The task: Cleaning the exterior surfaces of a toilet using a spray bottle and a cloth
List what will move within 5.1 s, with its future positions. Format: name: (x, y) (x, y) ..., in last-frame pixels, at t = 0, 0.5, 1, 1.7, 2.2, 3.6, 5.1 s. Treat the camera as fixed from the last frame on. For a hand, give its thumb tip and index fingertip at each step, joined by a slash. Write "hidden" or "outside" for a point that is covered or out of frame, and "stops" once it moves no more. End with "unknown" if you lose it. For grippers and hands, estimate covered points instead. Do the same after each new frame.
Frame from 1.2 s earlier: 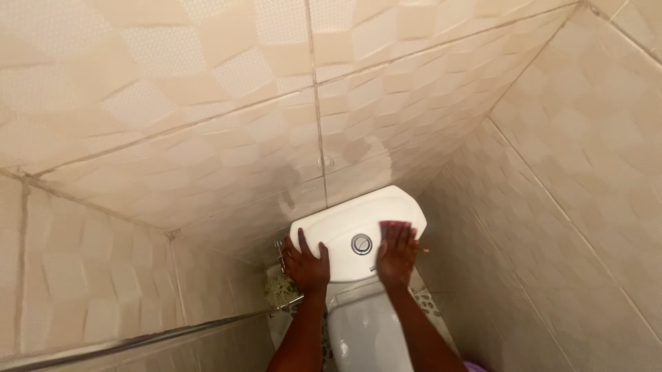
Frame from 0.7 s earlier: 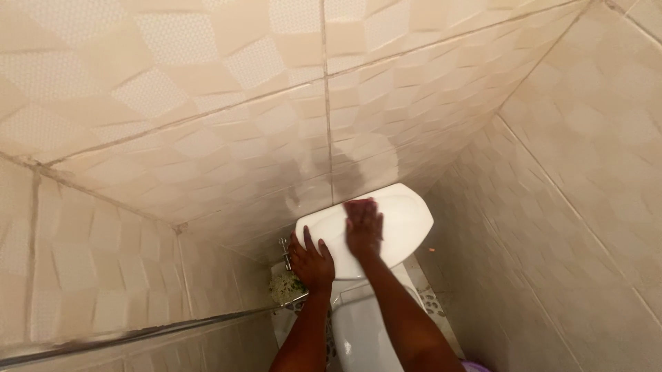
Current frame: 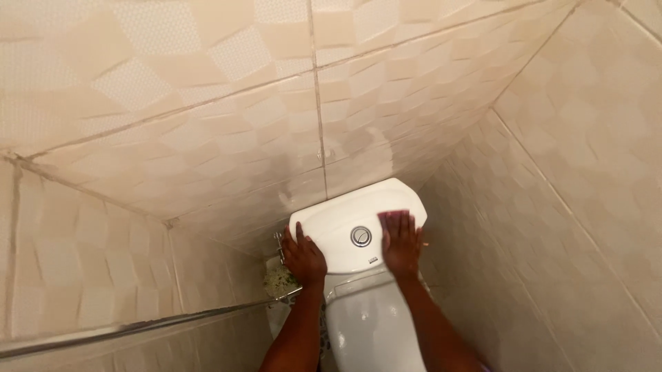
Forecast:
small purple cleaning cloth: (394, 219) (354, 238) (367, 246) (398, 245) (423, 209) (348, 253) (403, 207)
left hand: (306, 237)/(298, 223) (305, 237)/(298, 223) (305, 237)/(299, 223) (305, 236)/(299, 220) (307, 237)/(302, 220) (304, 236)/(298, 223) (349, 282)/(338, 227)
right hand: (383, 234)/(388, 212) (349, 253)/(350, 231) (360, 260)/(361, 237) (387, 245)/(412, 239) (412, 215)/(417, 202) (334, 267)/(341, 244) (397, 220)/(400, 201)

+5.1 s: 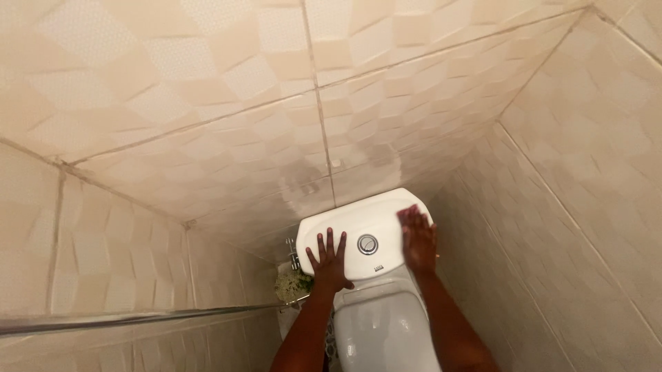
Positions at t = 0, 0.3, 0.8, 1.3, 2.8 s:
small purple cleaning cloth: (410, 216) (388, 199) (400, 195) (401, 265) (414, 208)
right hand: (403, 229)/(406, 211) (367, 210)/(382, 192) (392, 206)/(391, 192) (382, 260)/(406, 256) (403, 219)/(403, 202)

